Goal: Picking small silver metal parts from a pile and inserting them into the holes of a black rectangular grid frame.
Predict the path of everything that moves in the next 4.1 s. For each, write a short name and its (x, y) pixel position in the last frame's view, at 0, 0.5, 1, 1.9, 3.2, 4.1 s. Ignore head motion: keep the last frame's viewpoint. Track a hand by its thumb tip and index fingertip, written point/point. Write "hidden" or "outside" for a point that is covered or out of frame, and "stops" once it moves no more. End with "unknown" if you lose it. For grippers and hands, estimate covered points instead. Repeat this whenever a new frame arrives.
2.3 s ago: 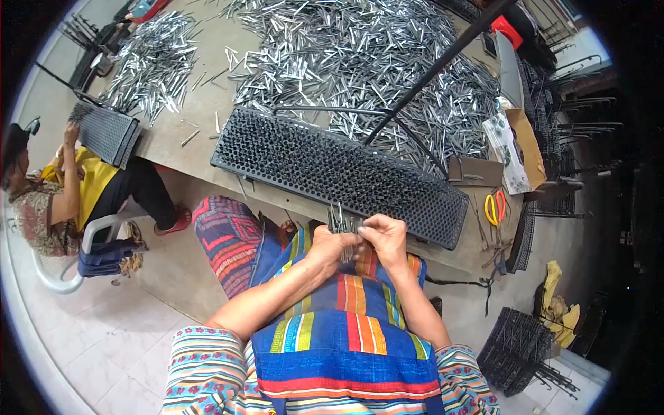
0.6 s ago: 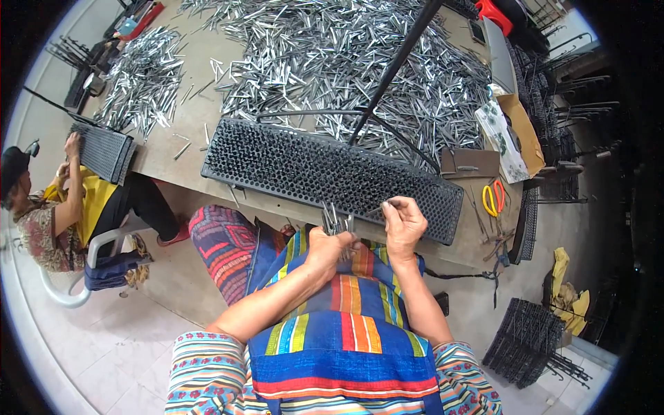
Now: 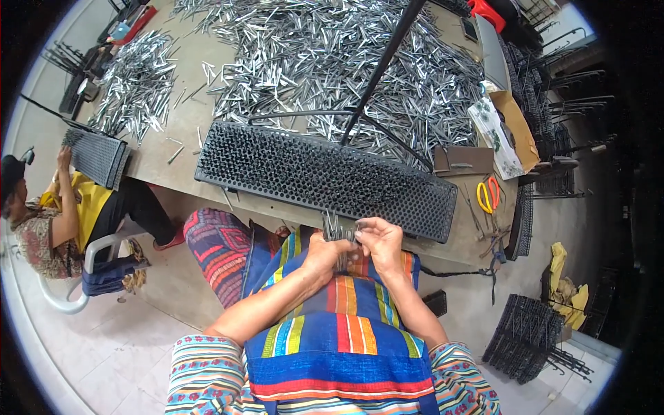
bundle of silver metal tubes: (339, 234) (340, 233) (340, 233) (343, 229) (353, 236) (359, 237)
left hand: (355, 245)/(354, 239) (355, 246)/(354, 239) (354, 245)/(354, 237) (357, 239)/(357, 234) (365, 248)/(365, 245) (368, 253)/(370, 248)
right hand: (356, 234)/(355, 225) (381, 212)/(384, 210) (369, 209)/(369, 204) (372, 215)/(375, 210) (399, 202)/(401, 200) (394, 207)/(396, 203)

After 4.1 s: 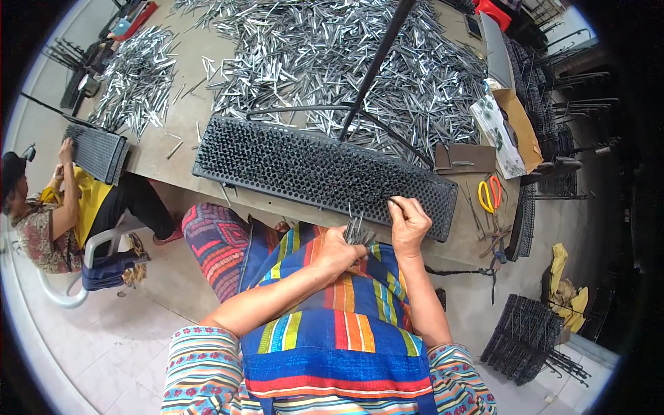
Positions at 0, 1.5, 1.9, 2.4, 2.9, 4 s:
right hand: (393, 204)/(396, 200) (391, 206)/(392, 201) (390, 205)/(390, 201) (386, 206)/(386, 202) (371, 234)/(370, 232) (384, 212)/(385, 204)

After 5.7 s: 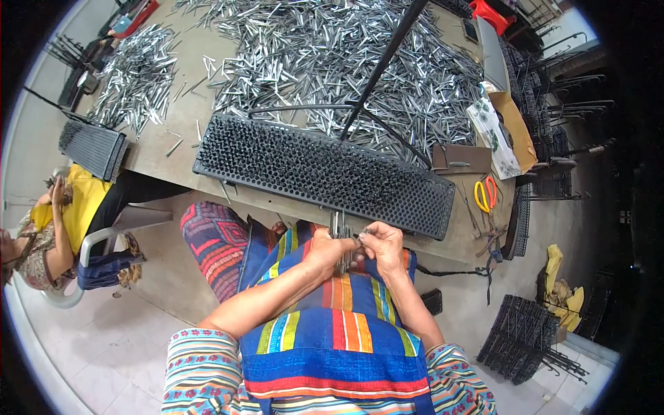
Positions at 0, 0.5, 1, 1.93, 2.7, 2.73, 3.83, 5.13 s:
bundle of silver metal tubes: (342, 234) (339, 234) (332, 234) (329, 236) (334, 232) (334, 232) (332, 232) (335, 250)
left hand: (359, 243)/(361, 240) (354, 241)/(355, 236) (344, 246)/(346, 240) (341, 251)/(342, 246) (352, 245)/(353, 240) (352, 245)/(353, 240) (347, 246)/(347, 242) (345, 263)/(346, 256)
right hand: (361, 235)/(363, 235) (361, 233)/(361, 234) (381, 217)/(378, 216) (370, 206)/(370, 201) (355, 237)/(354, 235) (356, 235)/(356, 234) (385, 209)/(387, 204) (383, 209)/(385, 200)

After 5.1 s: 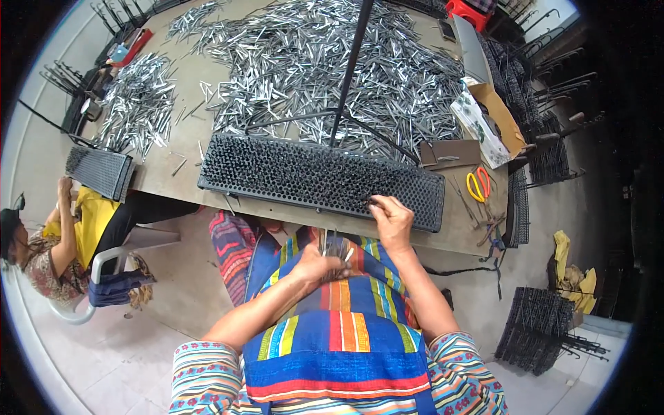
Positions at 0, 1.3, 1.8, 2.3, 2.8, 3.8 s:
bundle of silver metal tubes: (335, 250) (376, 234) (381, 236) (372, 233) stops
left hand: (346, 261)/(346, 255) (387, 243)/(387, 235) (393, 247)/(394, 243) (376, 239)/(381, 235) (380, 244)/(382, 239) (381, 246)/(382, 240)
right hand: (377, 207)/(378, 198) (403, 228)/(407, 222) (393, 239)/(392, 239) (406, 221)/(407, 219) (411, 196)/(412, 195) (398, 200)/(399, 196)

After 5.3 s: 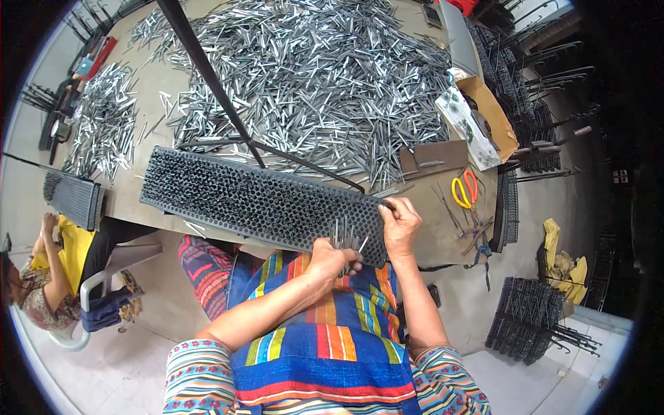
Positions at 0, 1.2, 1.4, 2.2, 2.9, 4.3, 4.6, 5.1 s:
bundle of silver metal tubes: (348, 242) (342, 243) (345, 244) (343, 243) (345, 246) (327, 243) stops
left hand: (357, 253)/(359, 250) (353, 255)/(355, 250) (356, 257)/(357, 252) (358, 255)/(358, 250) (354, 260)/(360, 256) (340, 254)/(341, 250) stops
right hand: (386, 207)/(389, 201) (396, 223)/(399, 220) (398, 211)/(401, 209) (390, 216)/(393, 212) (402, 214)/(405, 213) (356, 205)/(358, 202) (353, 203)/(355, 200) (351, 212)/(352, 208)

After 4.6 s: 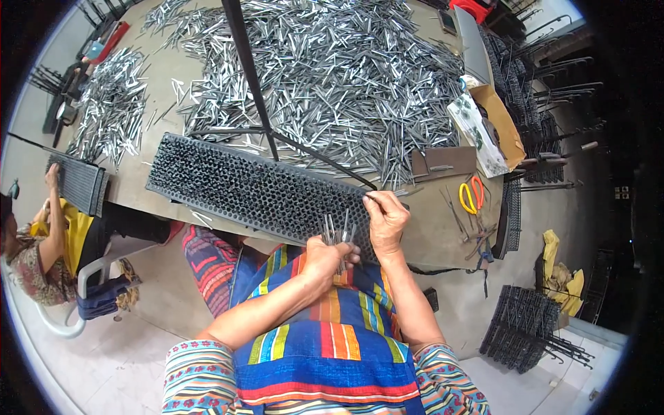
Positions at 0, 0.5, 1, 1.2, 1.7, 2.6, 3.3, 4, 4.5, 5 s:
bundle of silver metal tubes: (338, 234) (339, 233) (338, 234) (343, 235) (345, 236) (345, 233) (347, 236) (351, 237) stops
silver metal tube: hidden hidden (370, 224) (385, 200) (383, 199) hidden hidden hidden hidden hidden
silver metal tube: hidden hidden hidden hidden hidden (369, 232) (389, 202) hidden hidden hidden
left hand: (351, 246)/(353, 243) (352, 245)/(355, 242) (354, 245)/(356, 241) (354, 246)/(355, 242) (355, 246)/(359, 244) (357, 241)/(361, 238) (359, 246)/(361, 242) (363, 250)/(365, 247) (366, 258)/(370, 255) (364, 249)/(368, 247)
right hand: (368, 198)/(370, 195) (365, 207)/(367, 203) (374, 220)/(376, 220) (386, 201)/(389, 200) (384, 200)/(387, 199) (375, 220)/(379, 221) (390, 204)/(391, 202) (379, 205)/(381, 200) (399, 204)/(402, 203) (390, 209)/(392, 206)

